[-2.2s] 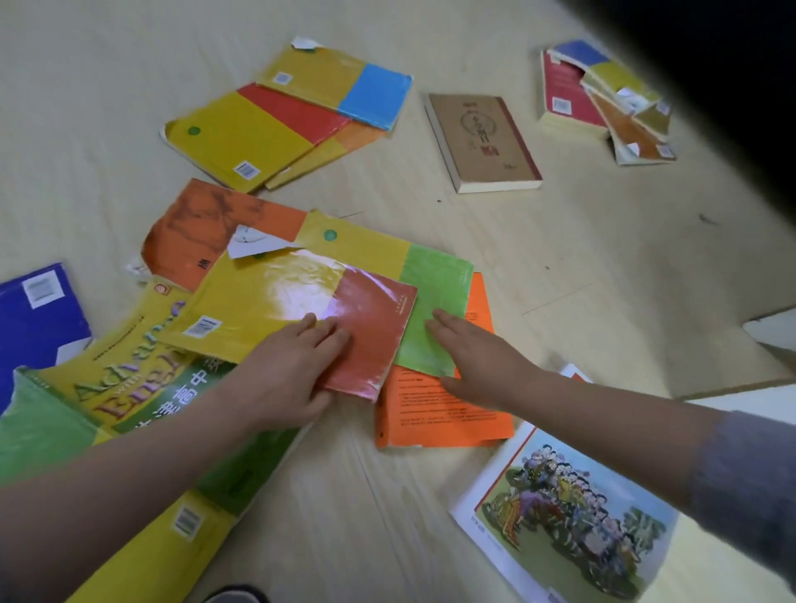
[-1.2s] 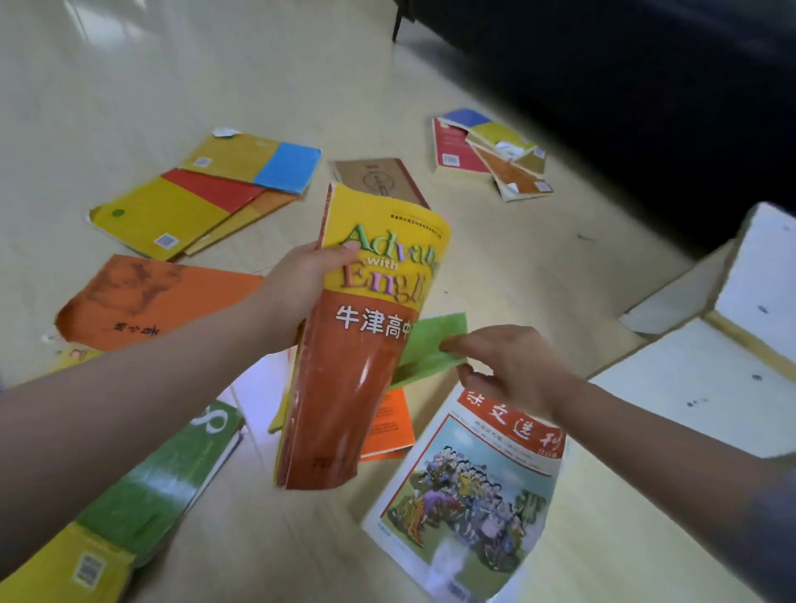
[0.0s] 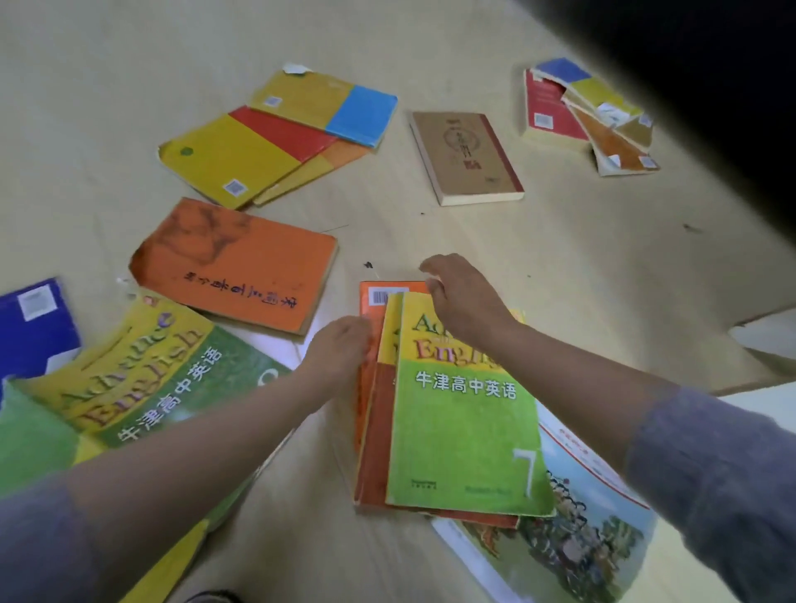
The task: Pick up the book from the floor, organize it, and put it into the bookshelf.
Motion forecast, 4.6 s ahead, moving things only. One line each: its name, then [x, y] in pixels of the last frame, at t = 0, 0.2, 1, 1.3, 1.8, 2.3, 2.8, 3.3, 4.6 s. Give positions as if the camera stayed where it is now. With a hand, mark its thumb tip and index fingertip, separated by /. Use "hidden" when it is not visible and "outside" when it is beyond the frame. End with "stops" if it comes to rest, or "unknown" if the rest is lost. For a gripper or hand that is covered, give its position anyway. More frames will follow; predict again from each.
yellow and light green English textbook 7: [466, 404] [461, 405] [442, 401] [442, 401] [442, 401] hidden hidden hidden hidden
yellow and dark green English textbook 8: [162, 392] [162, 392] [164, 418] [167, 402] [374, 313] [476, 410] [446, 407] [436, 425] [256, 328]
yellow and green textbook with a curled corner: [62, 460] [62, 460] outside [87, 506] hidden hidden hidden hidden hidden
left hand: [372, 326]/[378, 343] [332, 322]/[346, 328] [121, 461]/[111, 483] [150, 405]/[140, 391] [334, 289]/[348, 270] [425, 375]/[422, 374] [397, 363]/[383, 371] [391, 380]/[393, 374] [177, 324]/[207, 299]
right hand: [433, 278]/[423, 269] [400, 282]/[388, 273] [256, 402]/[241, 401] [286, 383]/[275, 382] [434, 320]/[396, 345] [518, 425]/[515, 420] [493, 411]/[494, 390] [474, 412]/[478, 406] [312, 365]/[324, 322]

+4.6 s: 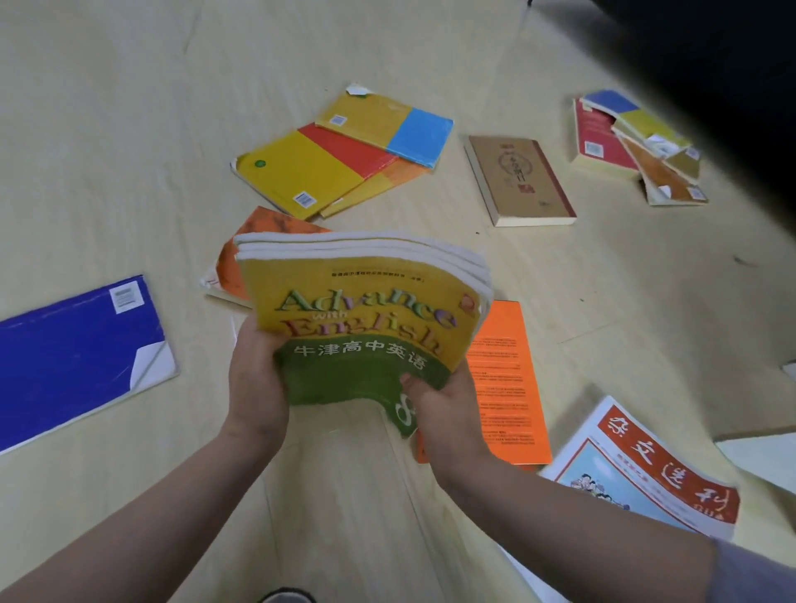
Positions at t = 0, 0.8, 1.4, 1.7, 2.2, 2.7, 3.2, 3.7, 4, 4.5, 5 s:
yellow and dark green English textbook 8: [358, 336] [424, 303] outside outside hidden outside outside outside outside outside outside
left hand: [287, 328]/[317, 306] [356, 283]/[355, 252] outside outside outside outside outside outside outside outside outside
right hand: [401, 374]/[409, 334] [454, 362]/[452, 335] outside outside outside outside outside outside outside outside outside

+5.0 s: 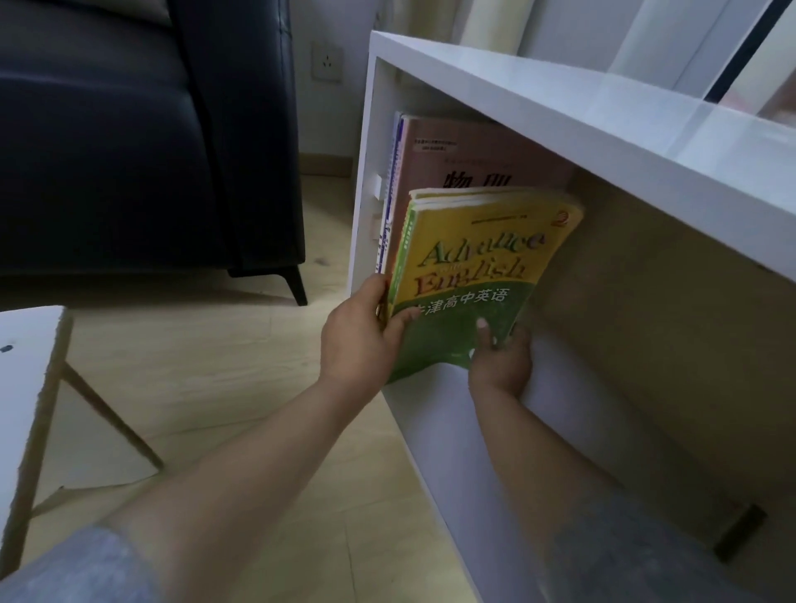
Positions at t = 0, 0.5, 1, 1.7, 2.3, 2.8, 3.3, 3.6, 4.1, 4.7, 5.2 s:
yellow and dark green English textbook 8: [470, 288] [469, 272] [466, 258] [458, 252] [458, 253] [445, 278] [445, 278] [445, 278] hidden hidden hidden
left hand: [413, 303]/[402, 290] [418, 282]/[408, 266] [413, 276]/[408, 268] [403, 267]/[391, 277] [387, 283]/[383, 282] [202, 591]/[212, 571] unknown
right hand: [480, 319]/[503, 324] [453, 308]/[465, 319] [443, 299]/[470, 303] [431, 296]/[466, 298] [433, 312]/[457, 312] [311, 477]/[326, 445] outside unknown

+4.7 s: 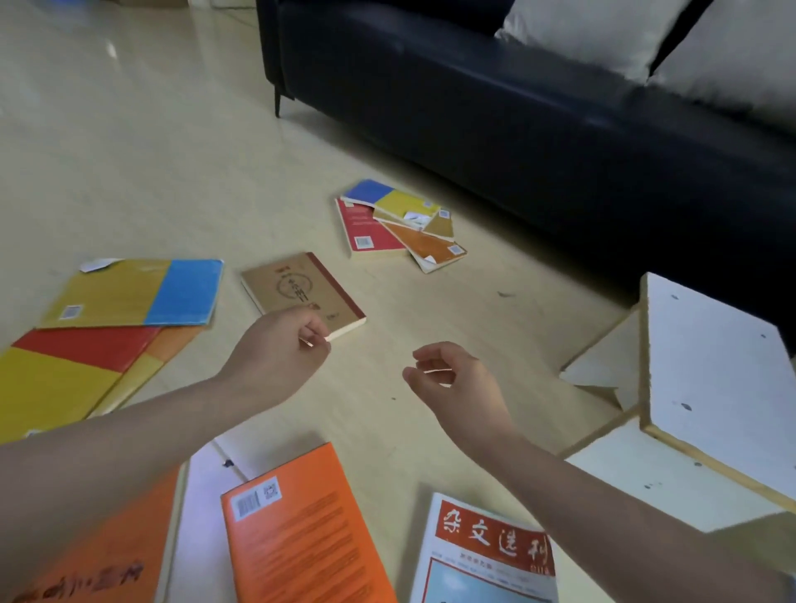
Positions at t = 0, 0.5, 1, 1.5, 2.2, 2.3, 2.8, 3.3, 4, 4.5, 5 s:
yellow and dark blue English textbook 10: [392, 203] [392, 203] [392, 203] [392, 203] [391, 205] [394, 213] [416, 270] [414, 327] [415, 347] [411, 384] [407, 371]
tan-yellow thin book: [437, 225] [437, 225] [437, 225] [437, 225] [435, 231] [438, 242] [448, 320] [442, 389] [419, 378] stops
orange patterned thin book: [427, 247] [427, 247] [427, 247] [427, 247] [413, 242] [413, 251] [401, 322] [382, 387] [391, 457] stops
left hand: [324, 341]/[326, 340] [307, 296]/[306, 293] [319, 293]/[311, 288] [323, 284]/[312, 281] [325, 278]/[317, 274] [326, 279]/[318, 274] [325, 281]/[318, 274] [331, 314]/[324, 307] [296, 368]/[300, 366] [317, 383]/[327, 381] [332, 376]/[344, 378]
right hand: [405, 366]/[411, 356] [375, 320]/[381, 312] [390, 273]/[395, 267] [399, 247]/[411, 215] [418, 249]/[408, 220] [416, 261]/[410, 230] [407, 343]/[408, 309] [369, 407]/[388, 390] [394, 389]/[400, 385] [416, 408]/[447, 394] [415, 398]/[463, 388]

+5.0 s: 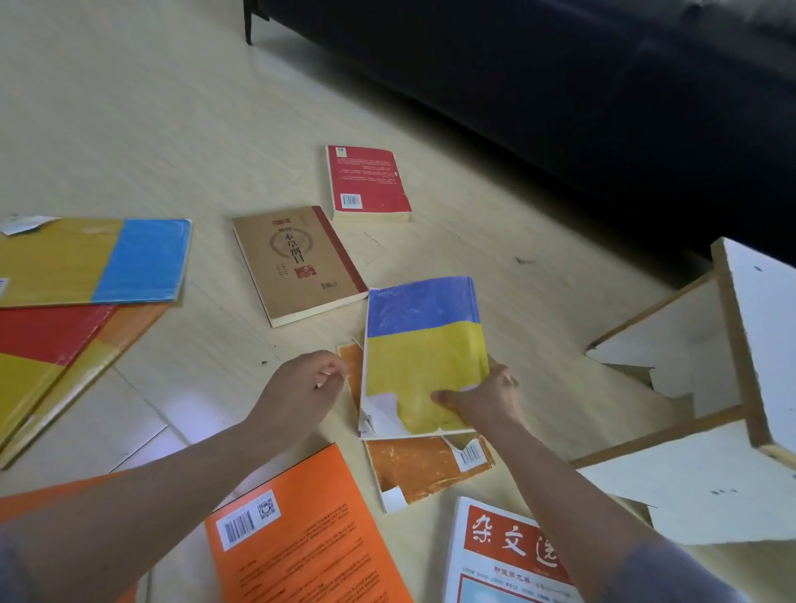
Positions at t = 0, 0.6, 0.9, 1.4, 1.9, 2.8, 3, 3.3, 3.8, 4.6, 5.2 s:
yellow and dark blue English textbook 10: [424, 357] [360, 356] [381, 375] [274, 395] [263, 417] [185, 495] stops
yellow and light blue English textbook 9: [90, 261] [90, 261] [90, 261] [90, 261] [90, 261] [78, 265] [79, 269] [165, 258] [259, 366] [278, 413] [278, 413]
yellow and red English textbook 11: [37, 363] [37, 363] [37, 363] [37, 363] [37, 363] [37, 363] [37, 363] [37, 363] [37, 363] [37, 363] outside
left hand: [338, 370]/[353, 372] [354, 327]/[351, 324] [345, 327]/[358, 324] [194, 365]/[206, 365] [163, 366]/[167, 351] [153, 319]/[136, 307] [159, 285]/[144, 291] [118, 206]/[115, 224] [141, 218]/[171, 267] [203, 387]/[203, 373] [63, 402]/[58, 380]
right hand: [437, 391]/[489, 376] [387, 420]/[369, 394] [431, 363]/[420, 366] [338, 437]/[336, 446] [321, 456]/[352, 462] [247, 350]/[252, 346] [250, 347]/[253, 345] [249, 325]/[269, 298] [321, 384]/[311, 377] [331, 388]/[345, 401] [206, 406]/[216, 397]

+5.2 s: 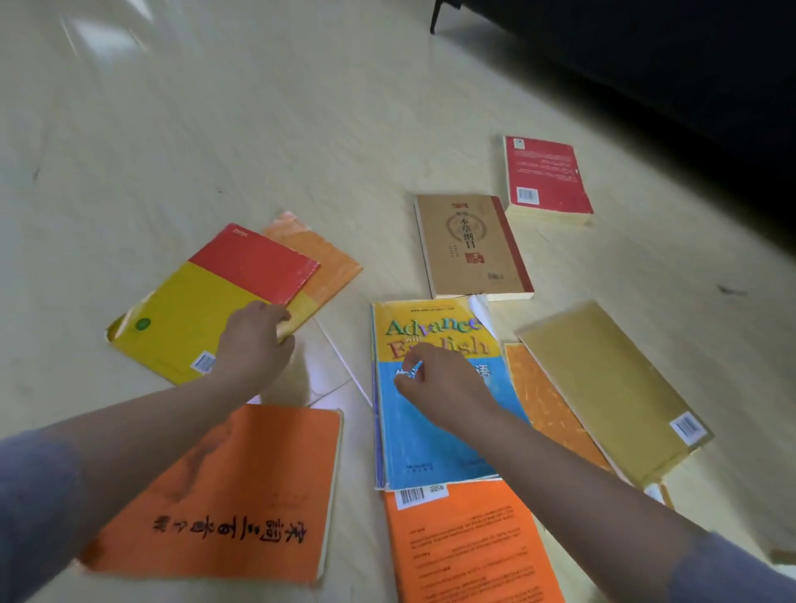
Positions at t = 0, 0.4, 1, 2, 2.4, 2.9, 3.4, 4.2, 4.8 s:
yellow and red English textbook 11: [211, 305] [214, 294] [193, 286] [294, 247] [508, 274] [488, 377] [429, 395] stops
yellow and orange English textbook 5: [311, 274] [311, 274] [288, 280] [392, 247] [622, 280] [647, 375] [561, 368] [536, 347] [474, 366]
left hand: [285, 337]/[282, 318] [263, 329]/[244, 321] [241, 307]/[221, 325] [269, 222]/[274, 228] [458, 228]/[475, 239] [424, 373]/[429, 381] [550, 284]/[548, 315] [490, 279]/[514, 282] [418, 338]/[420, 337]
right hand: [399, 370]/[403, 364] [339, 337]/[344, 328] [307, 294]/[307, 293] [420, 241]/[420, 242] [692, 250]/[667, 260] [700, 332]/[686, 339] [577, 330]/[563, 331] [578, 360]/[554, 380] [539, 356]/[535, 350]

